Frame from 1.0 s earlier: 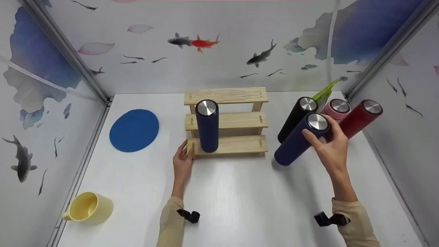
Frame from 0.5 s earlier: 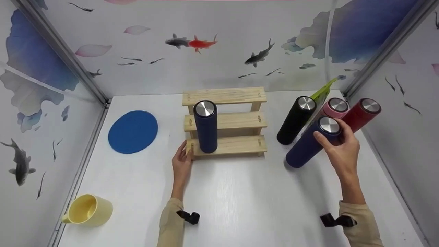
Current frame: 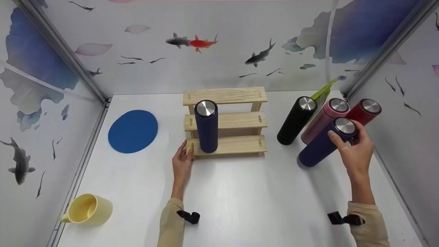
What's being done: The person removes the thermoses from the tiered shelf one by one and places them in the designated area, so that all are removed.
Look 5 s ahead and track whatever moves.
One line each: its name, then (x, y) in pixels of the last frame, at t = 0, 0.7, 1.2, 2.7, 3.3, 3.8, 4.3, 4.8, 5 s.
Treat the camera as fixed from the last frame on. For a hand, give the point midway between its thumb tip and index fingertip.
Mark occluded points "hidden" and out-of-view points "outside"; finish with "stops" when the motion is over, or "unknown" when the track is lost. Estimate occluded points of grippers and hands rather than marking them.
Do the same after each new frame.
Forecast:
dark blue thermos: (326, 143) (343, 144) (355, 145) (360, 145) stops
right hand: (340, 127) (360, 128) (373, 129) (389, 111) (351, 103) (317, 102) (281, 103) (245, 105) (236, 108)

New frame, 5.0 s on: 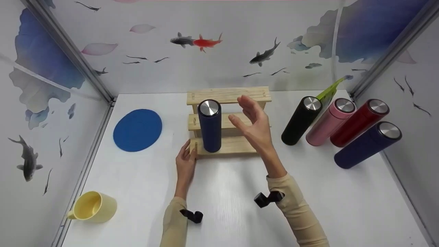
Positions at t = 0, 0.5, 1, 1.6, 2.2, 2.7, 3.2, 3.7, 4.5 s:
dark blue thermos: (211, 127) (211, 127) (211, 127) (218, 128) (228, 129) (247, 128) (264, 128) (283, 130) (303, 137)
right hand: (239, 108) (220, 112) (212, 112) (222, 115) (235, 115) (255, 114) (274, 112) (295, 114) (318, 120)

